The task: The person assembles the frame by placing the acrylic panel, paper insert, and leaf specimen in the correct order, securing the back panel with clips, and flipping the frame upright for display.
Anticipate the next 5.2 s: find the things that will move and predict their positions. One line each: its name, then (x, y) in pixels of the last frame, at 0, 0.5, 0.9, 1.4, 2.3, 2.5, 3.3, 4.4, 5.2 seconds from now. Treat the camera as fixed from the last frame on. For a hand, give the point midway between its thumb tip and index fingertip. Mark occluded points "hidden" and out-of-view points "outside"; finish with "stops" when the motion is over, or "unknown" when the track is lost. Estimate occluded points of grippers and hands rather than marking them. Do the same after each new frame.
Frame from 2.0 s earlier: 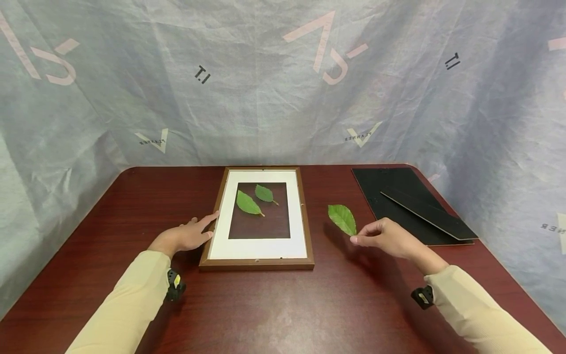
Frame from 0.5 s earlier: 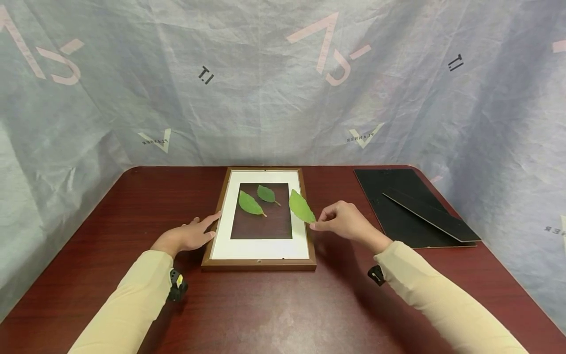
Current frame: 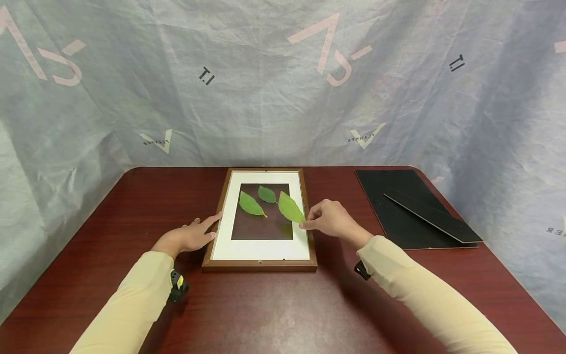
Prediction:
green leaf: (291, 208) (282, 214) (278, 216) stops
right hand: (310, 229) (299, 232) (296, 231) (294, 232) (289, 231) (288, 232) (288, 232) (311, 208) (354, 201)

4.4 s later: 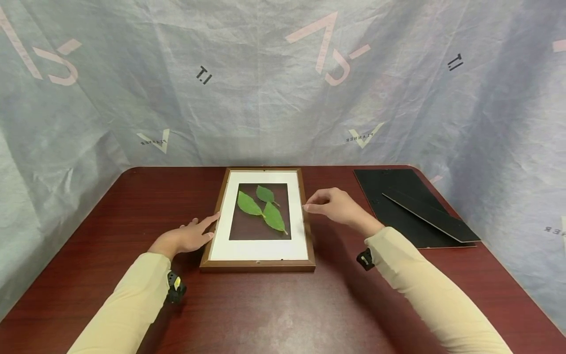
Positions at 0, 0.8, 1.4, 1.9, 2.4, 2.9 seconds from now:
right hand: (309, 208) (352, 200) (389, 200) (414, 201) (434, 201) (447, 204)

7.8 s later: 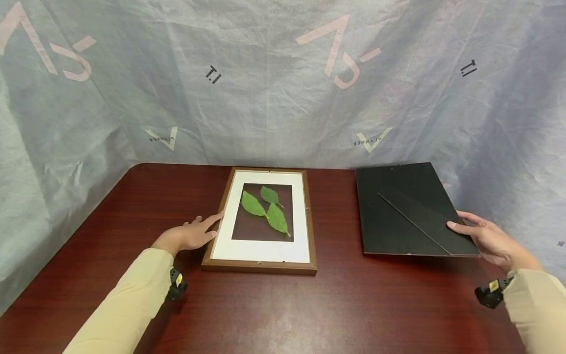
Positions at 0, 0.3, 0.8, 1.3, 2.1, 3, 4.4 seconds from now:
black back panel with stand: (408, 207) (403, 203) (384, 197) (358, 194) (327, 193) (293, 200) (267, 209)
right hand: (456, 219) (451, 215) (433, 207) (405, 203) (371, 201) (335, 203) (303, 210)

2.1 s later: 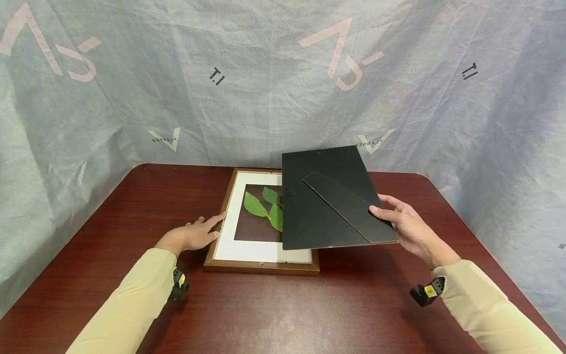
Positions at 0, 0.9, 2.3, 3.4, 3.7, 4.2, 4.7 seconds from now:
black back panel with stand: (329, 195) (295, 201) (269, 210) stops
right hand: (373, 203) (337, 205) (305, 211) (305, 216) stops

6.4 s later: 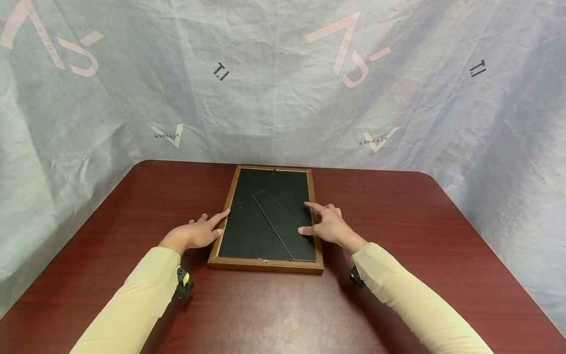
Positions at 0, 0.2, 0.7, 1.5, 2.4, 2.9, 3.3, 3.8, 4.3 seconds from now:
black back panel with stand: (271, 211) (271, 211) (271, 211) (271, 211) (292, 212) stops
wooden picture frame: (271, 213) (271, 213) (271, 213) (271, 214) (292, 214) stops
right hand: (306, 216) (308, 215) (310, 215) (311, 216) (332, 216) (331, 217) (326, 230) (322, 245) (322, 248)

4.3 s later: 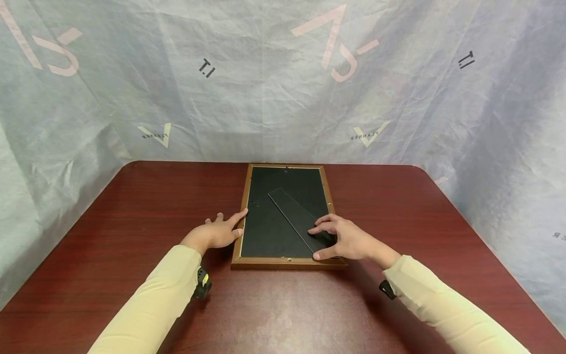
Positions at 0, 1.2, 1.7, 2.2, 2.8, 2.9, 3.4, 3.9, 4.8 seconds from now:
right hand: (314, 245) (313, 244) (313, 244) (313, 244) (313, 245) (313, 245) (315, 236) (328, 215) (335, 210)

